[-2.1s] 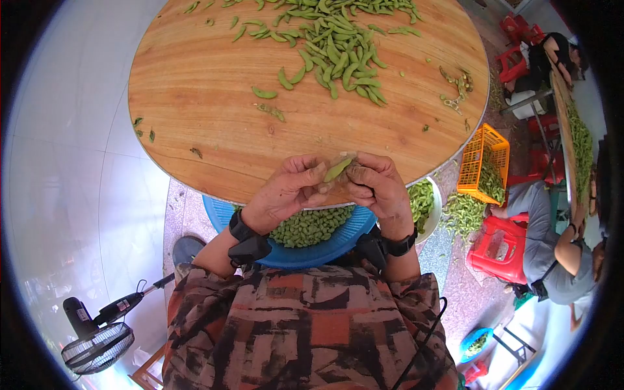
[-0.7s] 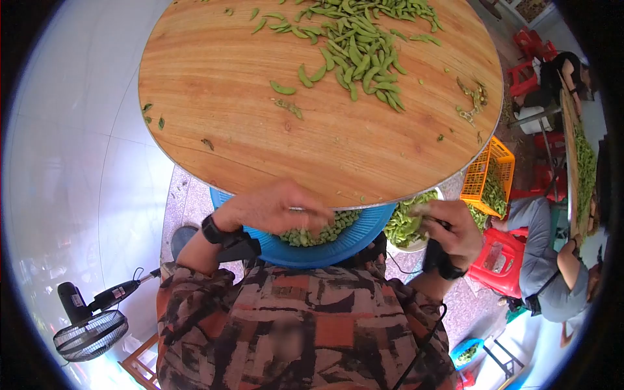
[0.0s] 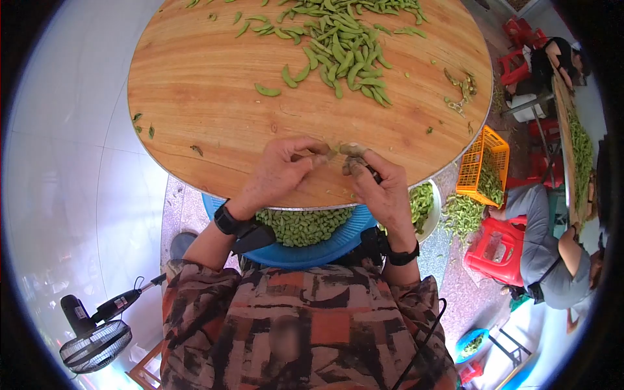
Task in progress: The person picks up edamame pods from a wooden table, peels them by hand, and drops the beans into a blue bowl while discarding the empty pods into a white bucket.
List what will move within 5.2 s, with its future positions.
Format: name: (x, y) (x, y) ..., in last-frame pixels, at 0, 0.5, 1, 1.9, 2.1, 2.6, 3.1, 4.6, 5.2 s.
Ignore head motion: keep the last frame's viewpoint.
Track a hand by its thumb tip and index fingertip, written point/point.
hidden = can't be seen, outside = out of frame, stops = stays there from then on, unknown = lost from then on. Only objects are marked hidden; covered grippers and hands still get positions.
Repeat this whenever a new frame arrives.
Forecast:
blemished yellow-green edamame pod: (333, 151) (342, 159) (345, 162) (345, 164) (341, 161) (354, 158) (352, 154) (393, 148) hidden
small black peeling tool: (373, 174) (370, 176) (375, 178) (367, 179) (359, 179) (386, 168) (373, 173) (409, 169) (463, 198)
left hand: (322, 159)/(326, 155) (325, 164)/(329, 160) (328, 171)/(333, 169) (336, 166)/(337, 161) (331, 167)/(344, 160) (337, 165)/(355, 170) (336, 165)/(337, 165) (278, 128)/(332, 142) (247, 121)/(254, 105)
right hand: (354, 168)/(346, 155) (352, 170)/(344, 158) (357, 173)/(347, 163) (354, 175)/(350, 168) (353, 169)/(349, 161) (371, 156)/(362, 145) (356, 167)/(348, 172) (393, 160)/(386, 154) (462, 195)/(466, 184)

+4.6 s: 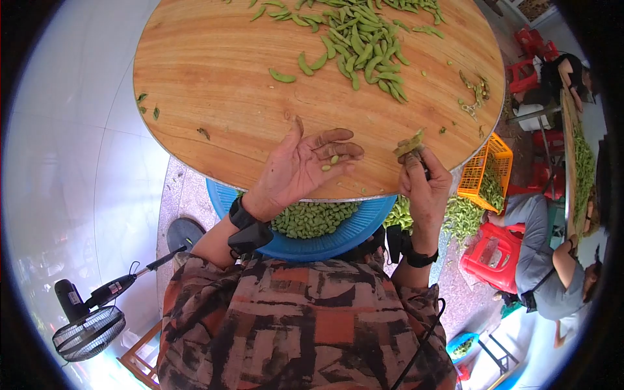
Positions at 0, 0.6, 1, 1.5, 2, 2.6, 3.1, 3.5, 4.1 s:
green edamame pod: (283, 76) (283, 76) (293, 80) (353, 159) (348, 157) (352, 156) (392, 188) hidden hidden
small black peeling tool: (424, 168) (470, 201) (430, 179) (383, 172) (382, 172) (372, 179) (425, 194) (465, 207) (483, 207)
left hand: (294, 115)/(348, 133) (261, 106)/(269, 89) (285, 85)/(288, 75) (344, 170)/(341, 163) (351, 164)/(349, 166) (339, 156)/(355, 152) (336, 210)/(349, 207) (263, 128)/(247, 83) (424, 187)/(440, 150)
right hand: (409, 156)/(402, 150) (470, 197)/(474, 187) (422, 168)/(421, 151) (366, 166)/(357, 152) (366, 166)/(357, 156) (363, 165)/(361, 150) (405, 193)/(398, 178) (457, 202)/(450, 189) (473, 195)/(470, 179)

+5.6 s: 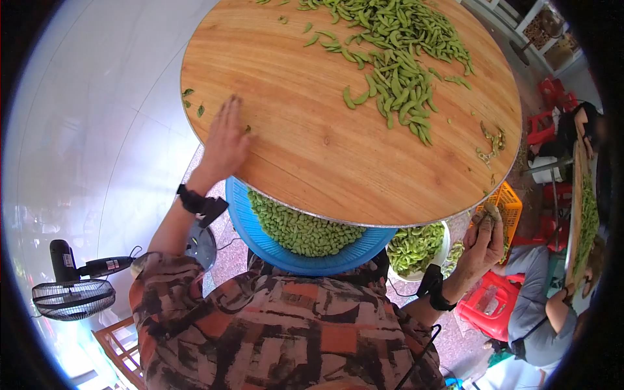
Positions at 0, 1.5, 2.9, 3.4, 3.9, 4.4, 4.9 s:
bunch of green edamame pods: (400, 90) (400, 90) (400, 90) (355, 140) (365, 120) stops
small black peeling tool: hidden hidden (495, 235) (456, 216) (426, 207) (423, 207) (421, 197)
left hand: (256, 142)/(244, 102) (480, 228)/(483, 223) (426, 80)/(429, 65) (374, 142)/(388, 139) (373, 171)/(380, 165) (363, 173)/(380, 162) (392, 177)/(391, 170)
right hand: (486, 219)/(490, 204) (501, 220)/(506, 209) (494, 223)/(498, 213) (452, 204)/(453, 191) (418, 194)/(419, 183) (415, 195)/(416, 183) (409, 189)/(403, 179)

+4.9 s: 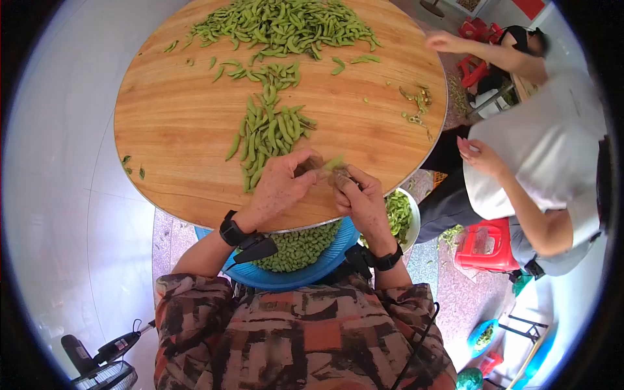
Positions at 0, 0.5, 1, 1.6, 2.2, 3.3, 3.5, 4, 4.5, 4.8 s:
green edamame pod: (332, 164) (320, 169) (309, 171) (311, 171) (315, 174) hidden hidden hidden hidden hidden
green edamame pod: hidden hidden hidden hidden hidden hidden hidden (322, 169) (324, 186) (322, 181)
small black peeling tool: (354, 181) (343, 180) (335, 179) (333, 184) (339, 187) (425, 189) (374, 183) (347, 185) (346, 189) (347, 194)
left hand: (319, 174)/(316, 168) (310, 178)/(307, 172) (311, 182)/(306, 173) (304, 166)/(314, 170) (304, 176)/(319, 168) (279, 132)/(281, 119) (292, 142)/(288, 133) (309, 183)/(310, 173) (311, 201)/(312, 194) (322, 184)/(316, 175)
right hand: (340, 178)/(330, 172) (327, 176)/(317, 174) (318, 175)/(307, 167) (321, 177)/(316, 168) (325, 180)/(321, 169) (419, 183)/(416, 173) (362, 175)/(355, 165) (330, 181)/(320, 166) (334, 187)/(323, 182) (330, 192)/(321, 185)

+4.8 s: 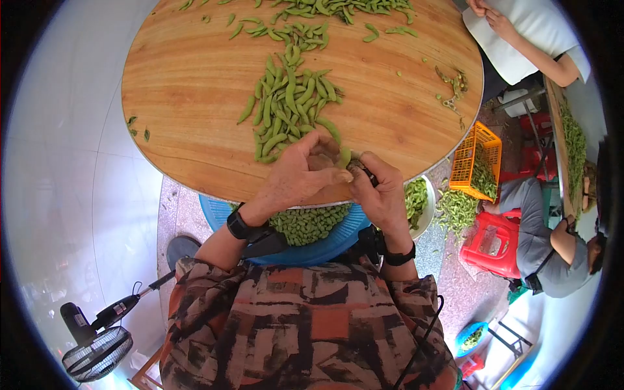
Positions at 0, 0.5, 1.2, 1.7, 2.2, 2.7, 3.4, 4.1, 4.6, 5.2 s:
green edamame pod: (344, 158) (339, 157) (335, 150) (324, 145) (322, 150) (321, 173) (335, 158) (368, 180) hidden hidden
small black peeling tool: (371, 176) (361, 177) (358, 182) (381, 170) (371, 173) (367, 185) (352, 181) (403, 180) (448, 187) (370, 168)
left hand: (345, 163)/(339, 151) (328, 153)/(338, 152) (329, 150)/(342, 143) (319, 146)/(329, 136) (318, 149)/(329, 144) (330, 152)/(341, 149) (331, 157)/(344, 159) (326, 195)/(339, 190) (299, 153)/(306, 139) (322, 145)/(327, 137)
right hand: (352, 172)/(342, 163) (347, 173)/(343, 160) (350, 164)/(350, 146) (360, 161)/(356, 146) (346, 166)/(346, 146) (342, 181)/(340, 159) (348, 166)/(347, 149) (385, 181)/(384, 161) (437, 179)/(436, 169) (349, 157)/(342, 140)

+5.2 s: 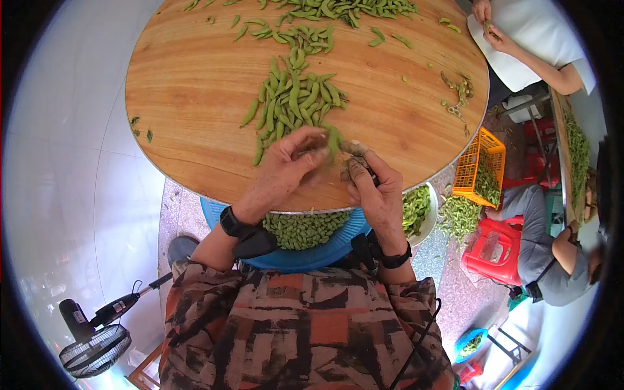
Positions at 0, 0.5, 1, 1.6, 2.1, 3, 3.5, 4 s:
green edamame pod: (333, 142) (344, 165) (332, 174) (325, 172) (331, 182) (344, 175) (337, 184) (340, 176)
small black peeling tool: (372, 175) (370, 175) (361, 189) (346, 201) (359, 202) (377, 189) (374, 192) (370, 195)
left hand: (324, 151)/(330, 143) (324, 174)/(326, 172) (328, 180)/(328, 173) (322, 175)/(336, 165) (318, 183)/(336, 169) (331, 184)/(336, 177) (328, 175)/(335, 181) (337, 186)/(337, 182)
right hand: (352, 164)/(345, 146) (352, 174)/(341, 165) (345, 184)/(340, 178) (340, 185)/(337, 169) (346, 190)/(340, 175) (363, 183)/(354, 168) (354, 185)/(340, 175) (351, 191)/(342, 177)

